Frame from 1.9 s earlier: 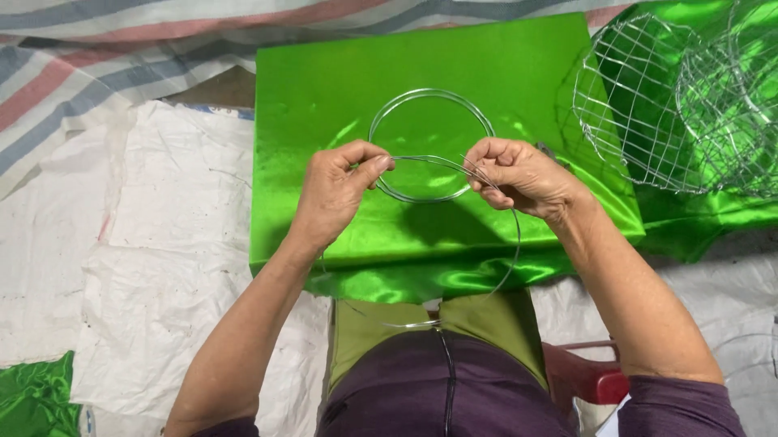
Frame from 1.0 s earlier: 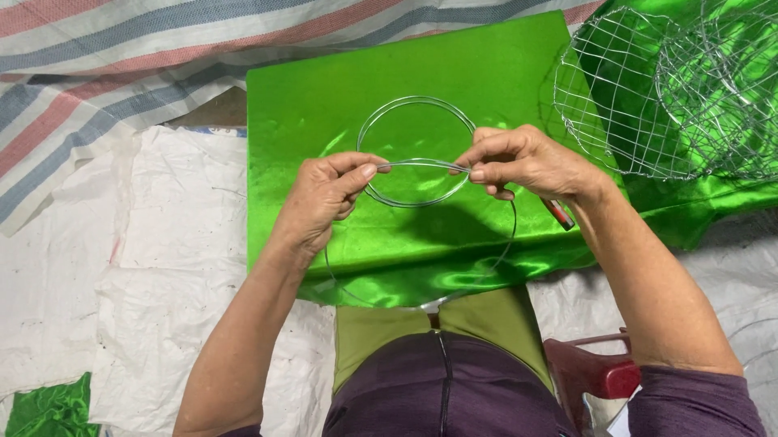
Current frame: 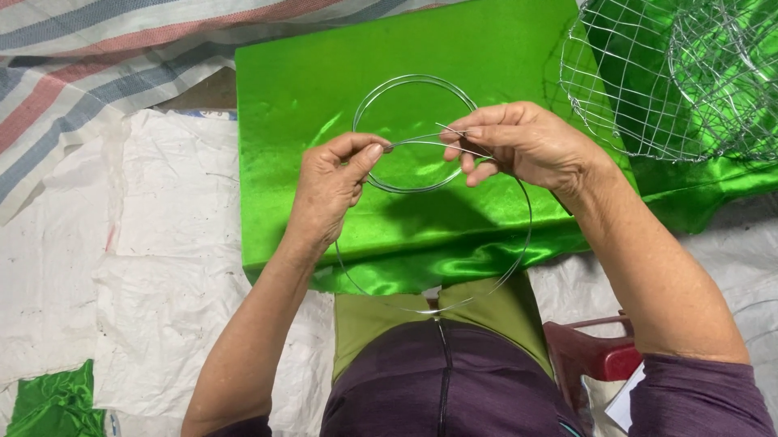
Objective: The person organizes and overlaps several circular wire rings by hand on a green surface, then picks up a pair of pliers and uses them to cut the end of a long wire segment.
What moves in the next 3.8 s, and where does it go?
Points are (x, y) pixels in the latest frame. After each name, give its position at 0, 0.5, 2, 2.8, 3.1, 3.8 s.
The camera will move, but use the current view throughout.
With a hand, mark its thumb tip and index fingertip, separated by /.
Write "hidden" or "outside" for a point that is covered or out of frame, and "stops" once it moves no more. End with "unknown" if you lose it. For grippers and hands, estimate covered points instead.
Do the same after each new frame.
large silver wire loop: (433, 227) (426, 216) (426, 196) (425, 203) (425, 210) (437, 224)
left hand: (377, 148)/(384, 138) (362, 151)/(368, 145) (340, 129)/(348, 128) (355, 152)/(364, 146) (353, 156)/(361, 150) (347, 152)/(356, 148)
right hand: (468, 135)/(448, 131) (481, 106)/(475, 99) unknown

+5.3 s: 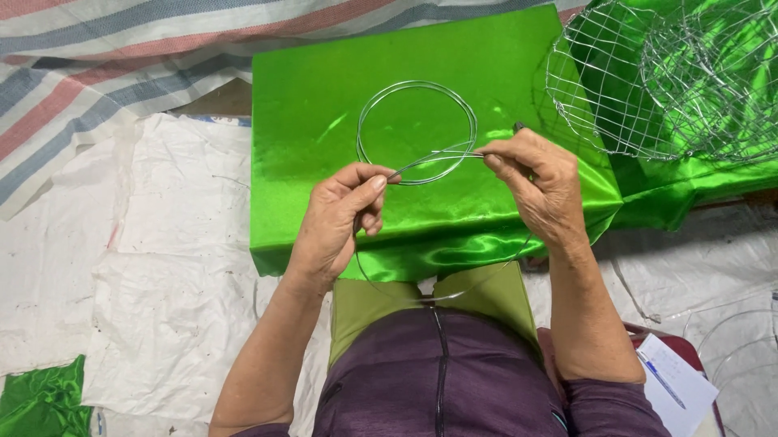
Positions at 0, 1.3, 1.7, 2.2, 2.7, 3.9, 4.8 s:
large silver wire loop: (442, 227) (447, 228) (454, 236) (457, 232) (461, 225) (442, 229) (439, 235)
left hand: (382, 178)/(391, 170) (435, 151)/(445, 155) (430, 155)/(436, 159) (436, 158)/(439, 163) (407, 160)/(426, 162) (416, 177)/(419, 183) (403, 189)/(406, 196)
right hand: (486, 157)/(478, 150) (517, 149)/(506, 144) (506, 159)/(502, 153) (478, 174)/(484, 172) (486, 158)/(497, 159) (484, 145)/(485, 137) (468, 192)/(469, 208)

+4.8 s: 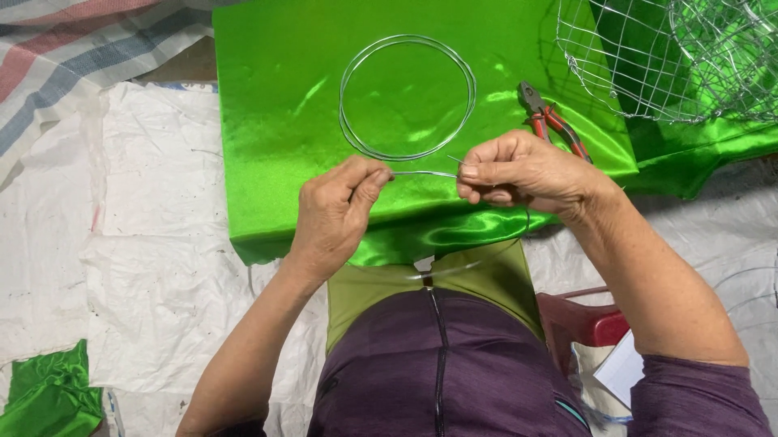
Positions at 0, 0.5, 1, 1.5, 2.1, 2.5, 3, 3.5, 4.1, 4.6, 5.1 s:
large silver wire loop: (432, 226) (431, 227) (421, 232) (429, 218) (401, 185) (405, 31) (427, 55) (447, 151) (449, 179) (450, 198) (448, 206)
left hand: (388, 176)/(393, 182) (408, 179)/(415, 179) (405, 211)/(414, 202) (365, 184)/(372, 165) (318, 89)/(315, 71) (409, 57)/(421, 11) (385, 118)/(393, 91) (417, 182)/(429, 163) (405, 178)/(436, 171) (411, 180)/(439, 162) (409, 184)/(430, 182)
right hand: (465, 174)/(466, 192) (470, 169)/(449, 163) (469, 202)/(460, 207) (488, 174)/(462, 158) (499, 152)/(467, 153) (456, 122)/(440, 103) (434, 149)/(423, 133) (452, 160)/(440, 124) (499, 155)/(519, 130) (467, 163)/(456, 149) (475, 148)/(466, 135)

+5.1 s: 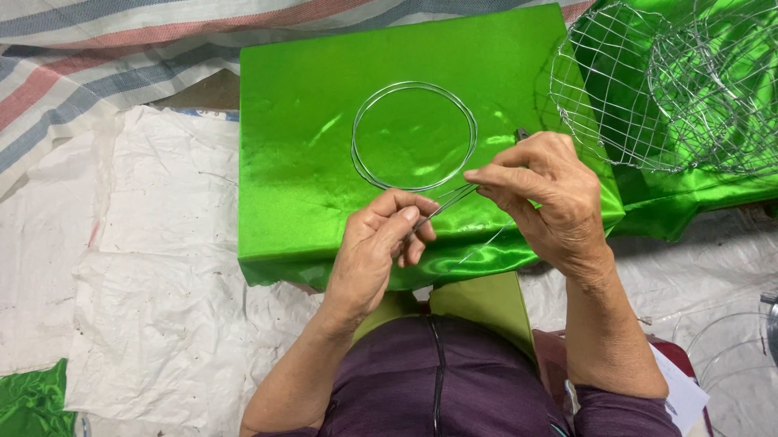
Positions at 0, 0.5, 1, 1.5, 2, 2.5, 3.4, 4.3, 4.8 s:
large silver wire loop: (452, 233) (450, 236) (448, 244) (449, 261) (454, 264) (450, 256) (428, 280) (431, 269) (434, 243)
left hand: (417, 212)/(436, 212) (420, 214)/(432, 202) (433, 222)/(431, 188) (425, 217)/(436, 205) (427, 222)/(437, 203) (437, 230)/(441, 204) (441, 239)/(438, 246) (427, 236)/(434, 232) (418, 226)/(421, 218)
right hand: (478, 183)/(470, 171) (473, 185)/(475, 179) (468, 194)/(468, 189) (461, 205)/(462, 199) (476, 212)/(472, 213) (481, 210)/(468, 205) (479, 218)/(469, 223) (466, 231)/(461, 233) (459, 229)/(456, 209)

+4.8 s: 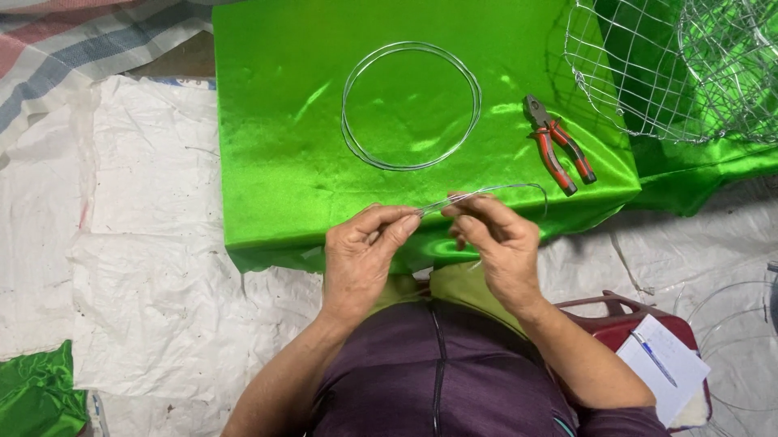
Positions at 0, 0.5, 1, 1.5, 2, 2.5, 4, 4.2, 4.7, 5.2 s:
large silver wire loop: (435, 237) (441, 231) (443, 228) (435, 248) (438, 241) (441, 239) (396, 173) (368, 117) (416, 76) (434, 221)
left hand: (418, 219)/(421, 211) (424, 213)/(422, 210) (430, 210)/(430, 212) (435, 231)/(434, 231) (422, 228)/(429, 215) (421, 228)/(421, 219) (438, 143)/(425, 105) (459, 182)/(460, 139) (427, 179)/(426, 156) (413, 218)/(417, 201)
right hand: (463, 219)/(460, 196) (450, 194)/(452, 193) (460, 202)/(466, 201) (463, 211)/(461, 210) (497, 193)/(469, 190) (495, 196)/(479, 195) (525, 145)/(508, 131) (508, 140)/(505, 130) (423, 195)/(425, 175) (432, 206)/(423, 182)

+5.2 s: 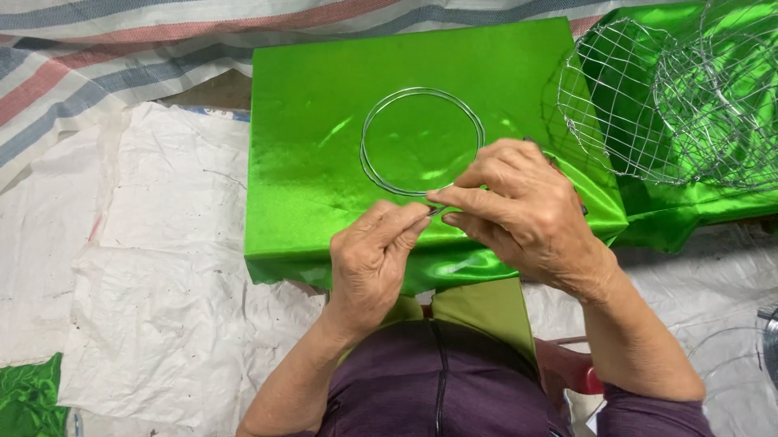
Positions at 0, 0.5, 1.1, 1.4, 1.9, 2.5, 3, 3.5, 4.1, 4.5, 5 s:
large silver wire loop: (444, 225) (457, 276) (447, 265) (443, 253) (440, 242) (439, 257) (435, 252) (441, 261) (448, 271) (443, 217) (431, 197)
left hand: (426, 221)/(430, 207) (450, 240)/(449, 248) (426, 224)/(438, 219) (432, 229)/(435, 218) (428, 237)/(429, 224) (424, 215)/(425, 212) (427, 216)/(426, 209) (441, 249)/(442, 241) (443, 270)/(449, 254) (381, 207)/(379, 196) (404, 208)/(403, 199)
right hand: (442, 212)/(436, 190) (464, 235)/(468, 237) (470, 217)/(460, 219) (460, 220)/(449, 211) (469, 216)/(450, 199) (451, 214)/(439, 200) (446, 206)/(435, 206) (455, 236)/(459, 249) (467, 255)/(455, 269) (541, 143)/(532, 133) (438, 194)/(425, 188)

